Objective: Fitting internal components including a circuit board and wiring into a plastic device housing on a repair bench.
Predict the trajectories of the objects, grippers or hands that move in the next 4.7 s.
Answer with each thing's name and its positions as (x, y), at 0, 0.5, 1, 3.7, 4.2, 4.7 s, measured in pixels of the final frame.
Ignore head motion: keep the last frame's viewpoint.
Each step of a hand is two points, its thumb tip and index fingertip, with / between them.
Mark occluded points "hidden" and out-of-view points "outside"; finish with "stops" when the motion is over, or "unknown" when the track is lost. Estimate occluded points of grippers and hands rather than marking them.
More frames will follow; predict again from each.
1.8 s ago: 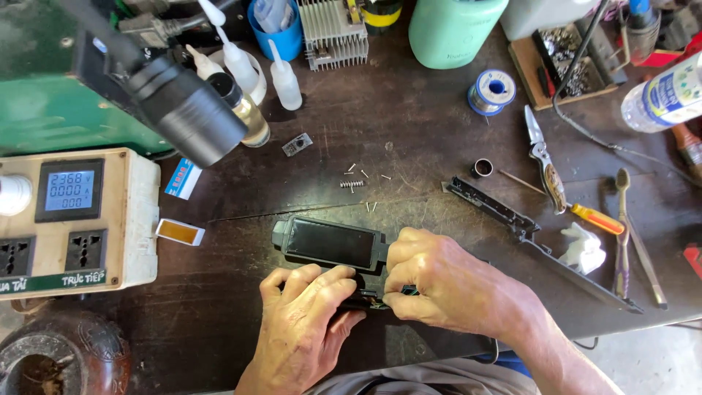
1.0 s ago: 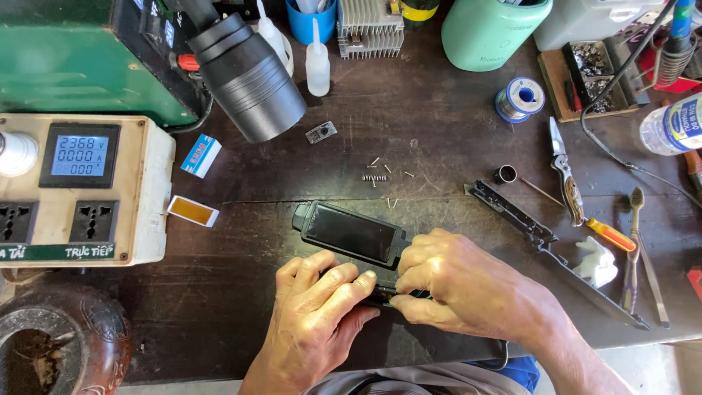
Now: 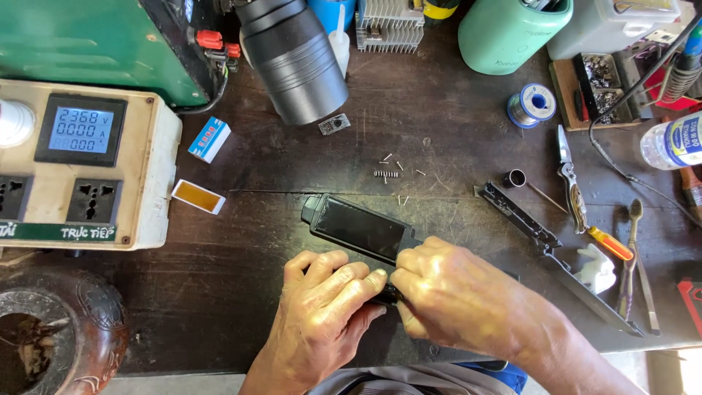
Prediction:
black housing half with green wires: (388, 294) (392, 296) (421, 306) hidden (439, 320) (448, 307)
metal tweezers: (646, 292) (646, 292) hidden (692, 276) (656, 278) (607, 281)
left hand: (386, 298)/(382, 279) (383, 297)/(379, 281) (395, 305)/(388, 294) unknown
right hand: (405, 297)/(417, 299) (404, 301)/(402, 292) (432, 331)/(442, 322) outside (648, 303)/(610, 312) (690, 317)/(639, 332)

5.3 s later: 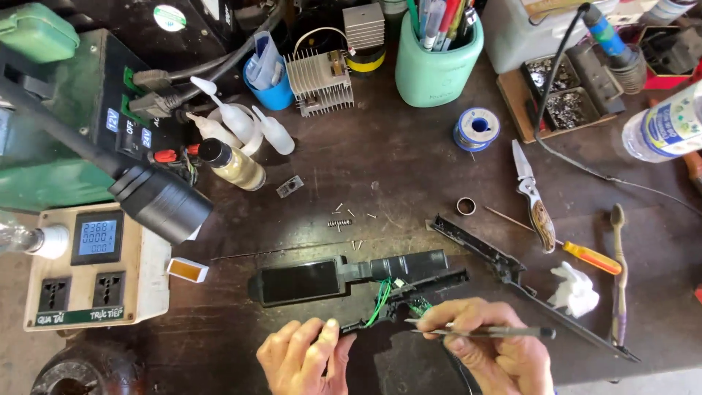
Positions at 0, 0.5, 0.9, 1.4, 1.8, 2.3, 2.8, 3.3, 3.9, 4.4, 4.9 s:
black housing half with green wires: (373, 316) (370, 320) (379, 315) (377, 314) (378, 316) (380, 316) (379, 317) (370, 317) (361, 315) (354, 318) (363, 315)
metal tweezers: (483, 331) (428, 300) (535, 318) (535, 312) (506, 370) (513, 298) (525, 294) (460, 333) (439, 325) (416, 298) (446, 331)
black power cord: (461, 371) (461, 371) (461, 371) (461, 371) (460, 350) (496, 297) (493, 292) (473, 293) stops
right hand: (452, 339)/(459, 332) (421, 309)/(401, 308) (508, 331)/(508, 313) (487, 327)/(489, 309) (459, 358)/(470, 361) (495, 299)/(508, 302) (507, 299)/(517, 293) (426, 355)/(419, 338) (394, 355)/(405, 326) (397, 327)/(418, 272) (416, 341)/(417, 323)

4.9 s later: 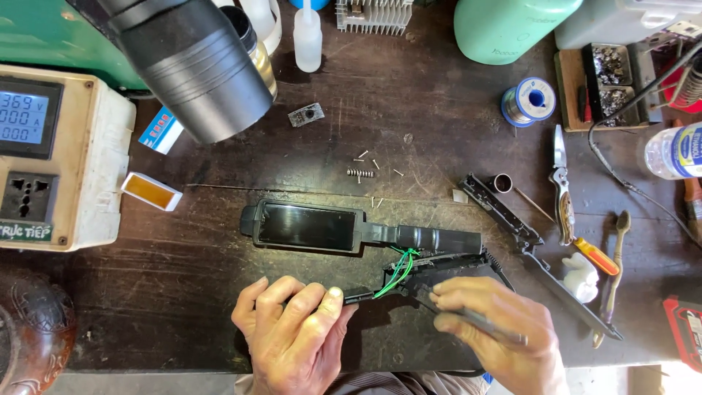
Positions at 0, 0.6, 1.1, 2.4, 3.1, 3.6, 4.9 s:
black housing half with green wires: (384, 290) (374, 293) (365, 294) (364, 293) (368, 291) (370, 292) (374, 294)
metal tweezers: (472, 318) (442, 289) (440, 275) (444, 303) (445, 340) (441, 341) (449, 322)
right hand: (432, 324)/(438, 305) (399, 300)/(407, 288) (399, 288)/(414, 275) (405, 313)/(424, 297) (413, 324)/(433, 328) (406, 328)/(427, 330) (427, 321)/(441, 306)

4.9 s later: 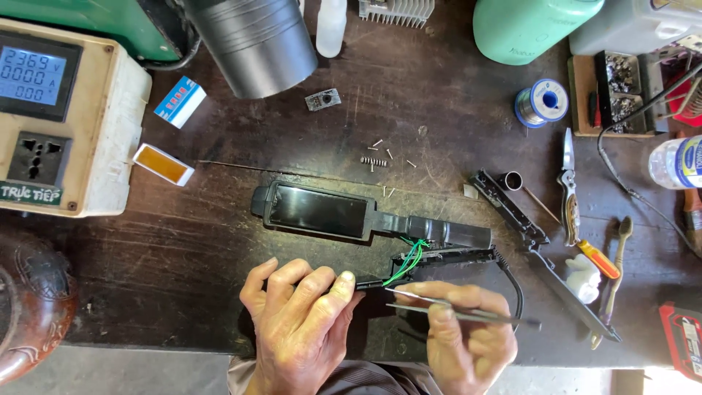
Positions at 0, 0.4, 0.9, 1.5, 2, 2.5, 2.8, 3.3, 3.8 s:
metal tweezers: (461, 312) (461, 304) (460, 297) (458, 299) (460, 305) (498, 305) (435, 280) (415, 261) (414, 263)
left hand: (360, 289)/(349, 285) (361, 290)/(351, 283) (364, 288)/(353, 280) (364, 288)/(353, 280) (366, 287)/(355, 279) (369, 290)/(355, 285) (365, 287)/(355, 286) (361, 287)/(353, 284) (364, 297)/(402, 295)
right hand: (438, 310)/(452, 295) (428, 304)/(445, 297) (432, 298)/(445, 292) (428, 295)/(440, 294) (423, 295)/(436, 292) (480, 295)/(476, 288) (403, 289)/(403, 277) (390, 278)/(392, 281) (393, 280)/(395, 287)

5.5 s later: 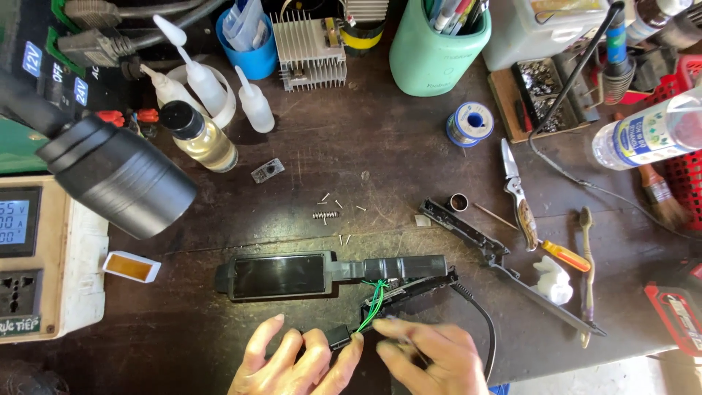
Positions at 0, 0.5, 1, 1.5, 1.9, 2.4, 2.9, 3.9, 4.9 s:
black housing half with green wires: (356, 327) (358, 328) (355, 327) (359, 329) (358, 331) (353, 343) (356, 348) stops
metal tweezers: (415, 353) (544, 349) (523, 308) (512, 306) (526, 320) (500, 340) (470, 362) stops
left hand: (322, 348)/(358, 332) (337, 348)/(353, 337) (323, 348)/(347, 340) (325, 337)/(348, 341) (320, 340)/(346, 341) (318, 351)/(342, 354) (337, 388)/(336, 362) (332, 366)/(338, 364) (315, 351)/(337, 368)
right hand: (381, 346)/(379, 321) (509, 323)/(516, 308) (492, 300)/(506, 291) (486, 291)/(506, 289) (502, 302)/(512, 300) (440, 321)/(421, 249) (441, 313)/(417, 267) (436, 309)/(428, 298) (423, 312)/(421, 309)

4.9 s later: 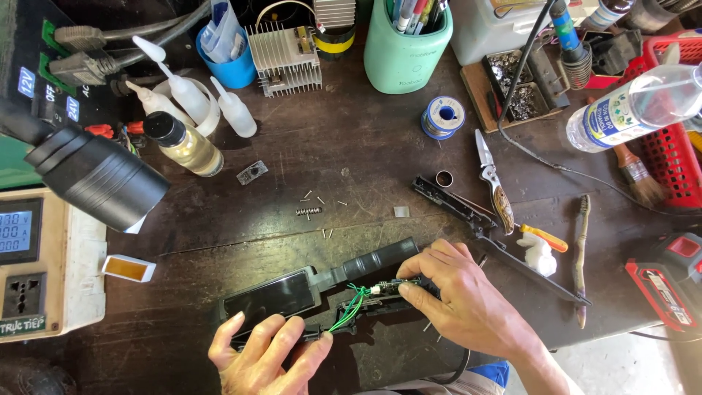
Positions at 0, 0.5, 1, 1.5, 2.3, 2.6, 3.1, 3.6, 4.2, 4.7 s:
black housing half with green wires: (340, 325) (340, 325) (338, 325) (327, 323) stops
green circuit board: (389, 287) (390, 284) (397, 288) (383, 289) (384, 296) stops
black power cord: (465, 360) (465, 360) (465, 360) (455, 307) (458, 309) (458, 311) (461, 310) (460, 315) (459, 322) (448, 309)
left hand: (303, 325)/(324, 340) (307, 327)/(325, 340) (297, 331)/(322, 339) (282, 320)/(310, 336) (283, 319)/(308, 335) (282, 318)/(307, 336) (280, 321)/(310, 336) (282, 322)/(311, 335) (279, 318)/(310, 335) (285, 319)/(310, 334)
right hand: (405, 287)/(405, 285) (402, 282)/(401, 276) (415, 308)/(398, 274) (433, 301)/(434, 285) (439, 305)/(428, 289) (438, 307)/(428, 293) (435, 309)/(423, 296) (436, 307)/(422, 295) (435, 319)/(426, 292) (420, 304)/(412, 304)

